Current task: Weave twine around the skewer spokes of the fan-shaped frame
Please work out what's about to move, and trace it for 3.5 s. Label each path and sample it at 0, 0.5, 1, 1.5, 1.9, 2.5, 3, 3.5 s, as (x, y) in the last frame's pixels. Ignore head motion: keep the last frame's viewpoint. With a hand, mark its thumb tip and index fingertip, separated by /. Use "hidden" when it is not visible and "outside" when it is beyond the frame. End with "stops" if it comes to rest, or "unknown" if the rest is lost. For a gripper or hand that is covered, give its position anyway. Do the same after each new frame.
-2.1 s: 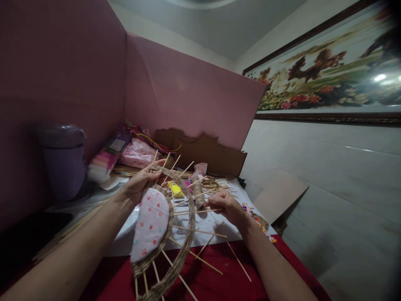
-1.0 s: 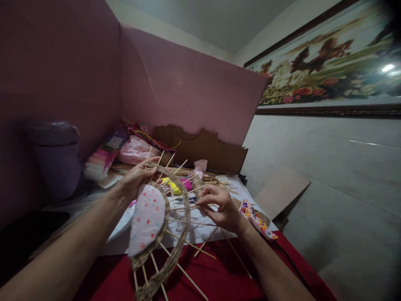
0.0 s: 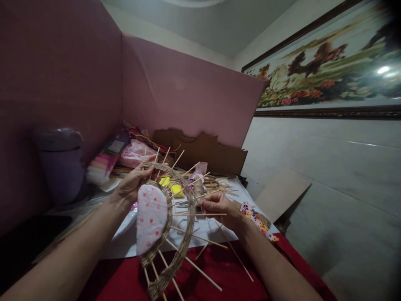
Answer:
fan-shaped skewer frame with dotted fabric center: (164, 222) (168, 224) (171, 222) (186, 216) (184, 211) (175, 201) (170, 197) (168, 195)
left hand: (156, 170)/(158, 153) (159, 171)/(160, 155) (163, 172)/(166, 165) (175, 186)/(176, 180) (174, 183)/(174, 172) (168, 176)/(165, 171) (162, 171)/(159, 167) (161, 169)/(158, 164)
right hand: (202, 203)/(200, 207) (201, 201)/(198, 200) (201, 199)/(197, 200) (211, 189)/(207, 191) (210, 189)/(209, 192) (207, 196)/(203, 195) (205, 196)/(203, 200) (204, 198)/(199, 196)

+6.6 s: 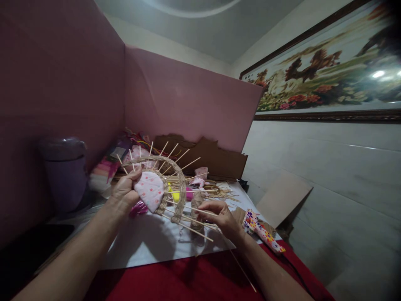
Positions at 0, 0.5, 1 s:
fan-shaped skewer frame with dotted fabric center: (158, 187) (148, 181) (150, 180)
left hand: (144, 169)/(144, 166) (132, 163)/(130, 161) (136, 161)/(131, 156)
right hand: (199, 213)/(196, 213) (207, 209)/(201, 206) (201, 221)/(192, 218)

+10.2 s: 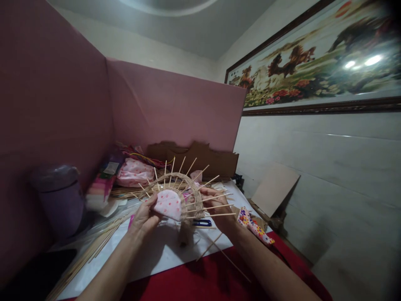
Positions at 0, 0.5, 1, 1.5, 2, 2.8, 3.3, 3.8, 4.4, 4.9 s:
fan-shaped skewer frame with dotted fabric center: (175, 201) (172, 202) (174, 206) (176, 208) (177, 204) (184, 192) (185, 194) (179, 195) (187, 201) (183, 192)
left hand: (158, 195)/(160, 189) (155, 192)/(157, 186) (158, 190)/(156, 190) (162, 192)/(163, 192) (158, 185)/(156, 188) (190, 206)/(199, 201) (198, 219)/(205, 208) (183, 204)/(189, 199) (186, 207)/(194, 204) (186, 205)/(192, 202)
right hand: (200, 196)/(192, 191) (208, 190)/(194, 200) unknown

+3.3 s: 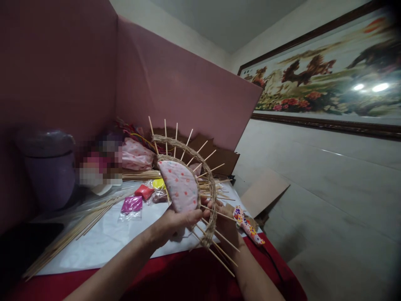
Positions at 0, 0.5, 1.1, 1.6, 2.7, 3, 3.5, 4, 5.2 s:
fan-shaped skewer frame with dotted fabric center: (189, 184) (183, 184) (189, 192) (188, 182) (186, 188) (186, 189) (187, 188) (187, 190) (194, 176)
left hand: (205, 212)/(209, 201) (186, 194)/(192, 190) (188, 198)/(196, 196) (191, 195)/(196, 193) (190, 195)/(196, 192) (189, 195)/(195, 193) (189, 195)/(196, 194) (187, 195)/(195, 197) (202, 205)/(205, 201)
right hand: (212, 205)/(209, 205) (204, 205)/(196, 203) (197, 202)/(197, 197) (229, 214)/(221, 202) (212, 214)/(205, 204) (213, 213)/(205, 204) (213, 212)/(206, 203) (221, 211)/(211, 201) (218, 204)/(217, 204)

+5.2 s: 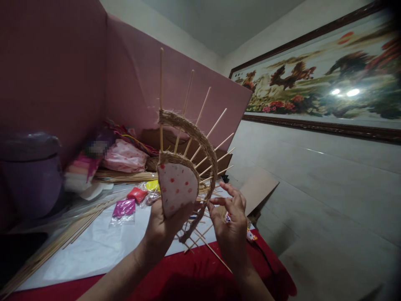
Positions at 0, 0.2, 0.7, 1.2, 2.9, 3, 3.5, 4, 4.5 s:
fan-shaped skewer frame with dotted fabric center: (188, 177) (188, 177) (189, 179) (190, 179) (170, 190) (172, 187) (173, 185) (178, 186) (179, 188)
left hand: (196, 205)/(199, 201) (196, 205)/(199, 201) (196, 206)/(198, 200) (195, 207)/(197, 201) (170, 190)/(180, 190) (171, 191)/(180, 192) (173, 190)/(181, 193) (177, 194)/(186, 193) (179, 194)/(185, 194)
right hand: (212, 204)/(211, 203) (212, 203)/(210, 203) (211, 204)/(210, 205) (212, 203)/(210, 205) (202, 188)/(190, 188) (202, 192)/(190, 192) (220, 197)/(217, 207) (203, 213)/(196, 199) (213, 183)/(208, 178)

